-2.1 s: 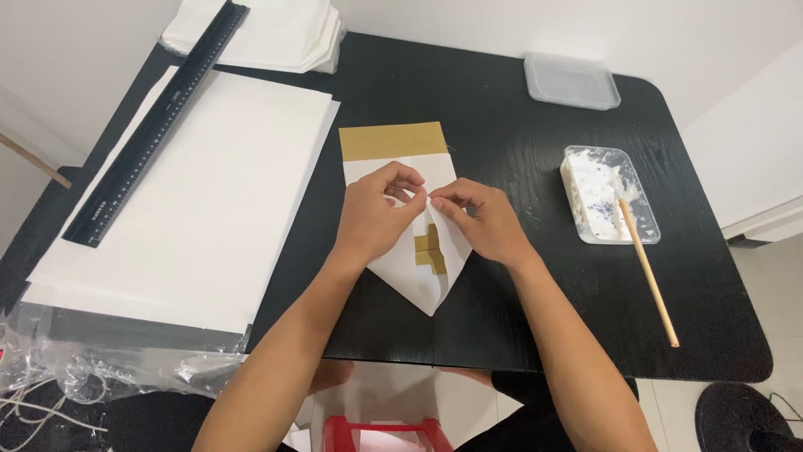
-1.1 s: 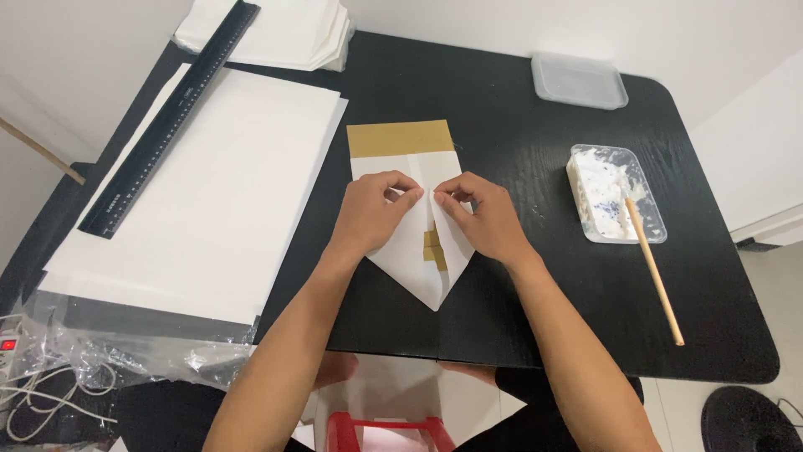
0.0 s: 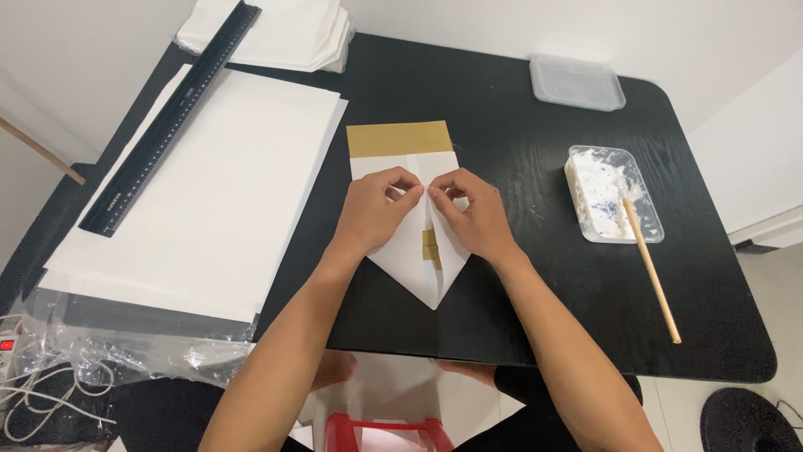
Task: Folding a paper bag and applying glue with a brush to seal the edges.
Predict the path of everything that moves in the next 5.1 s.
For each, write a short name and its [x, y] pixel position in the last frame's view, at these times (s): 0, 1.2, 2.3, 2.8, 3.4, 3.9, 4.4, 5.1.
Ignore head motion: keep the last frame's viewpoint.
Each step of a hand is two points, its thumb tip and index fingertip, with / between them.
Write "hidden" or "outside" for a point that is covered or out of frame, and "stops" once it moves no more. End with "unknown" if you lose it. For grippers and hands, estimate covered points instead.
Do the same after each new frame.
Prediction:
left hand: [422, 186]/[421, 188] [413, 192]/[417, 187] [376, 236]/[377, 237] [378, 235]/[379, 236] [378, 236]/[378, 237] [378, 236]/[378, 237] [377, 236]/[378, 237] [372, 242]/[377, 239]
right hand: [429, 190]/[427, 188] [431, 189]/[428, 188] [477, 240]/[468, 234] [478, 241]/[468, 235] [476, 239]/[469, 234] [472, 244]/[472, 240] [472, 245]/[474, 244] [480, 272]/[470, 256]

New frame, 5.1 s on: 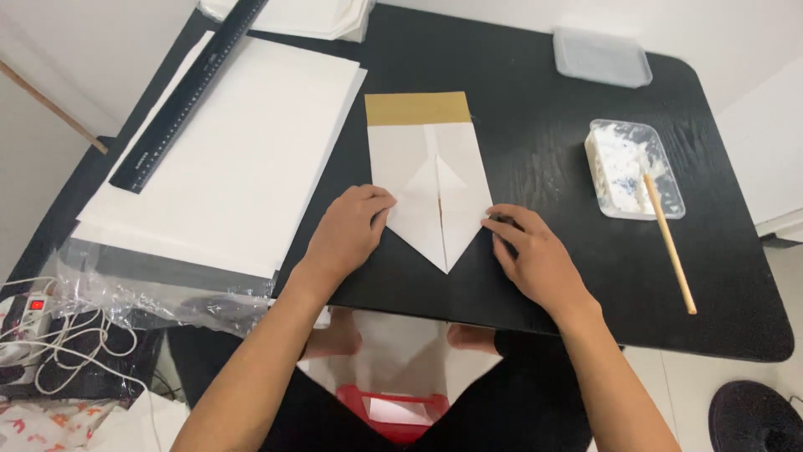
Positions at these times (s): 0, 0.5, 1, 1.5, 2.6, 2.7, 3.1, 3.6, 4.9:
left hand: [388, 207]/[393, 206] [388, 212]/[392, 207] [398, 257]/[408, 253] [395, 246]/[401, 244] [391, 203]/[388, 204] [395, 198]/[393, 198] [399, 188]/[401, 188] [431, 161]/[432, 162] [413, 186]/[407, 189]
right hand: [494, 239]/[484, 224] [500, 242]/[475, 225] [502, 242]/[477, 219] [506, 246]/[479, 221] [498, 222]/[474, 202] [498, 222]/[475, 202] [504, 224]/[478, 198] [505, 225]/[477, 198] [484, 212]/[480, 191]

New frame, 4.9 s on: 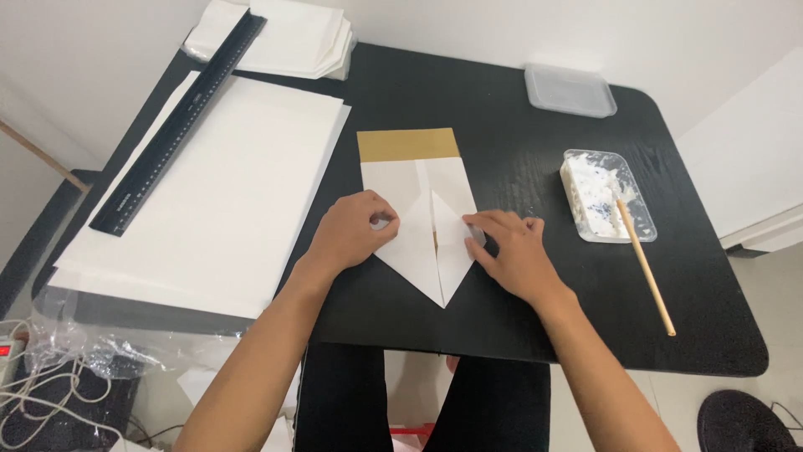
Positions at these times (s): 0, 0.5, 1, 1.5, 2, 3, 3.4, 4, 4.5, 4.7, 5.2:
left hand: [400, 219]/[395, 222] [396, 207]/[391, 212] [400, 210]/[395, 212] [398, 217]/[399, 211] [399, 215]/[405, 205] [400, 220]/[401, 214] [393, 217]/[392, 212] [397, 219]/[401, 213] stops
right hand: [470, 242]/[465, 222] [455, 217]/[448, 204] [454, 216]/[449, 203] [456, 218]/[453, 208] [453, 216]/[451, 209] [436, 224]/[431, 197] [403, 211]/[403, 210] [427, 205]/[429, 198] [455, 221]/[450, 214] [451, 216]/[447, 209] [433, 196]/[429, 189]

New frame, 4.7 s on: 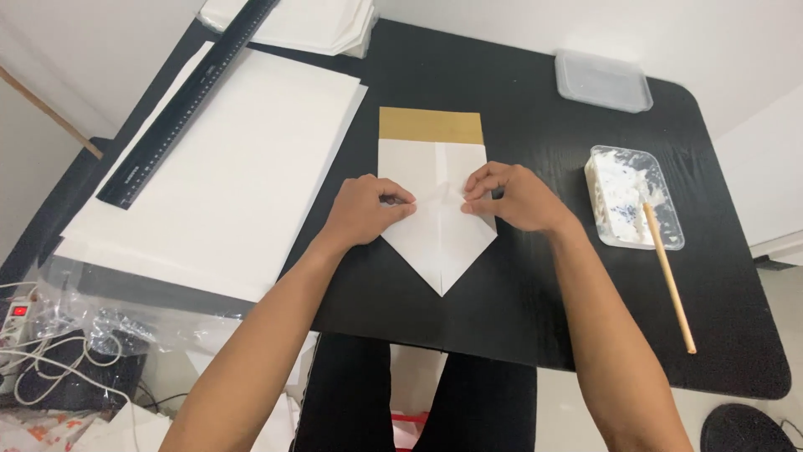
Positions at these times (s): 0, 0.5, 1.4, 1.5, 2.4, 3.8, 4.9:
right hand: [465, 209]/[462, 202] [447, 187]/[443, 180] [471, 206]/[464, 197] [470, 206]/[464, 197] [482, 199]/[481, 207] [476, 199]/[472, 198] [468, 211]/[464, 206]

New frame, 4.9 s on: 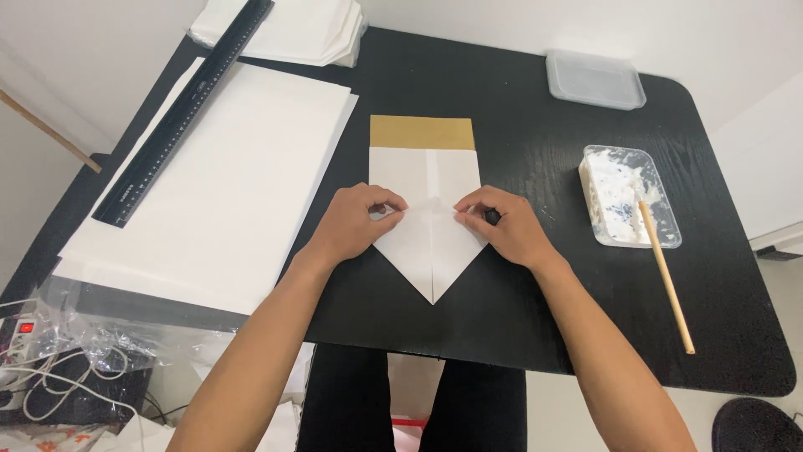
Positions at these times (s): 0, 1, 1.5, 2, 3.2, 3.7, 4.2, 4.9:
left hand: [400, 213]/[407, 208] [456, 207]/[452, 203] [448, 195]/[449, 190] [393, 209]/[397, 198] [401, 217]/[407, 214] stops
right hand: [459, 216]/[456, 211] [462, 217]/[457, 210] [461, 216]/[458, 209] [459, 213]/[457, 206] [460, 219]/[455, 213] [452, 223]/[449, 211] [411, 223]/[407, 216] [428, 217]/[426, 211]

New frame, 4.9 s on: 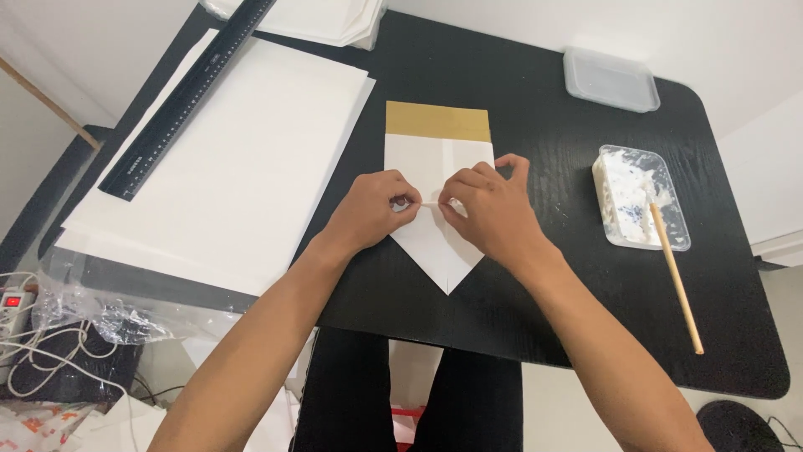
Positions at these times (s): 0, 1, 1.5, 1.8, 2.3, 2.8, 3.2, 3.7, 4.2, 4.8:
left hand: [420, 205]/[422, 200] [422, 205]/[422, 203] [425, 206]/[431, 201] [425, 206]/[431, 202] [422, 207]/[428, 205] [418, 215]/[422, 219] [432, 222]/[444, 225] [432, 229]/[443, 239] [436, 231]/[438, 243] [435, 229]/[438, 230]
right hand: [447, 207]/[445, 201] [467, 204]/[461, 201] [466, 204]/[461, 199] [462, 203]/[456, 197] [481, 213]/[472, 208] [479, 222]/[473, 218] [491, 236]/[477, 228] [492, 244]/[475, 238] [493, 251]/[468, 244] [489, 253]/[464, 246]

